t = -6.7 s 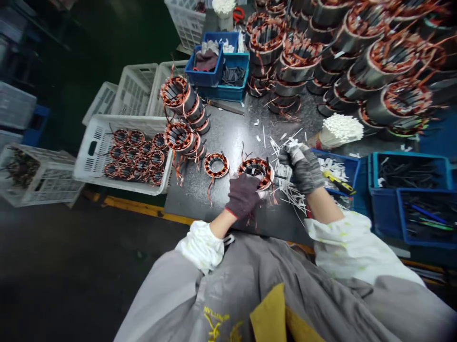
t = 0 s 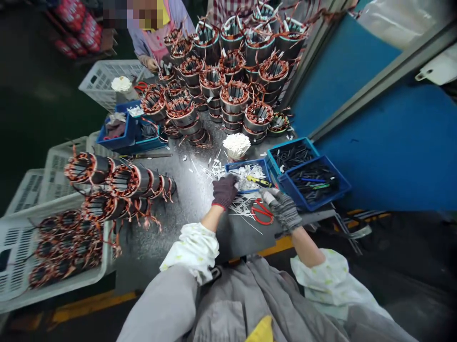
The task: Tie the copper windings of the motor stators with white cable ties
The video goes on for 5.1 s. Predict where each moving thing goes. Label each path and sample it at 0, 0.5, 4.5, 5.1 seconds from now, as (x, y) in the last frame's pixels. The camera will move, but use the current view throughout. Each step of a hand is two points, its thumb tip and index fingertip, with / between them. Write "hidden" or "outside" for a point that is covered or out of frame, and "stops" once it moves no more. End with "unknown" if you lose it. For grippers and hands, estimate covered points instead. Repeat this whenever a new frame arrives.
cup of white cable ties: (236, 147) (235, 149) hidden (194, 180)
left hand: (238, 186)/(237, 180) (213, 208)/(207, 198) unknown
right hand: (261, 191)/(257, 192) (236, 163)/(235, 160) unknown

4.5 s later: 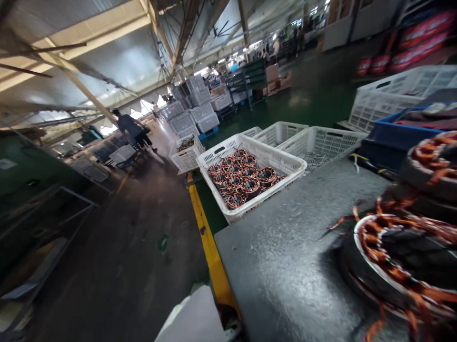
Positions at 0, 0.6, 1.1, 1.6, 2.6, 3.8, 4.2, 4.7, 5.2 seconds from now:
copper-wound motor stator: (411, 261) (411, 261) (411, 261) (431, 234) outside outside outside outside outside

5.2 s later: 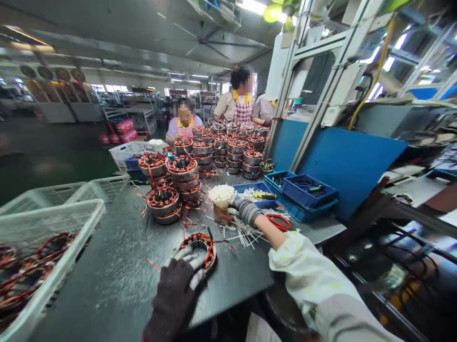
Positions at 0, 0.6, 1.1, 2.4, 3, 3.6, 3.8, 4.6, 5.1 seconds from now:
copper-wound motor stator: (196, 254) (197, 264) (200, 259) (201, 261) (200, 263) (213, 270) (210, 268) (204, 269) (200, 260)
white cable tie: hidden hidden (251, 210) (214, 273) (211, 272) (222, 276) (232, 256) (228, 239) (228, 239)
left hand: (199, 271)/(204, 260) (200, 286)/(208, 272) (207, 277)/(207, 263) (213, 283)/(215, 269) (209, 283)/(210, 270) (209, 301)/(212, 284) (204, 297)/(207, 286) (206, 297)/(217, 278) (207, 279)/(212, 266)
right hand: (228, 208)/(227, 206) (243, 221)/(241, 218) (254, 202)/(249, 202) (217, 276)/(214, 273) (218, 277)/(219, 284) (229, 268)/(221, 255) (223, 280)/(215, 280) (233, 196)/(236, 197) (243, 199)/(244, 199)

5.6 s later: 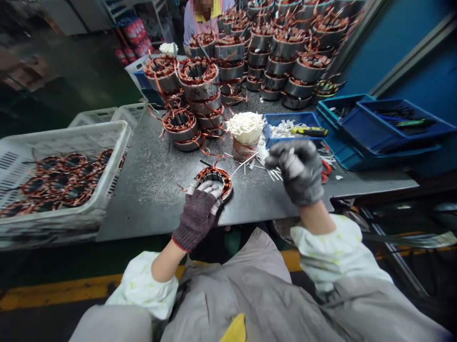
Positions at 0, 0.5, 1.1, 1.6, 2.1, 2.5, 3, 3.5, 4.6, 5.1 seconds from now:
copper-wound motor stator: (214, 185) (216, 186) (213, 185) (213, 185) (212, 184) (216, 187) (220, 189) (216, 195) (220, 185) (220, 186)
white cable tie: (263, 168) (232, 204) (226, 198) (226, 198) (226, 199) (226, 199) (217, 181) (232, 153) stops
white cable tie: hidden hidden hidden hidden hidden hidden hidden hidden (235, 215) (231, 200)
left hand: (218, 202)/(223, 192) (220, 200)/(221, 195) (223, 201)/(227, 192) (224, 203)/(228, 193) (223, 200)/(225, 191) (220, 204)/(221, 197) (210, 204)/(218, 200) (213, 213)/(225, 204) (223, 204)/(226, 195) (224, 202)/(224, 192)
right hand: (284, 150)/(283, 153) (242, 222)/(239, 225) (229, 198)/(229, 197) (227, 198)/(225, 198) unknown

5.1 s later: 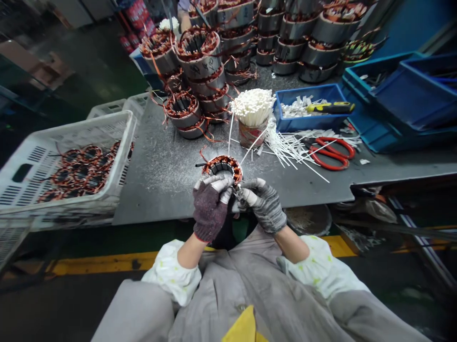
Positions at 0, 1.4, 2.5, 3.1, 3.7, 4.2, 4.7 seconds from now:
red-handled scissors: (328, 152) (328, 152) (346, 147) (262, 186) (257, 181) (260, 195) (262, 198)
white cable tie: (235, 188) (232, 197) (222, 176) (222, 176) (222, 176) (226, 191) (218, 158)
left hand: (227, 190)/(227, 179) (226, 196)/(229, 190) (230, 194)/(230, 191) (223, 191)/(222, 190) (223, 193)/(222, 191) (206, 190)/(212, 181) (201, 190)/(210, 182)
right hand: (240, 190)/(239, 190) (237, 197)/(235, 202) (330, 157)/(327, 152) (254, 197)/(257, 175) (248, 185)/(259, 170) (261, 203)/(263, 185) (257, 203)/(266, 192)

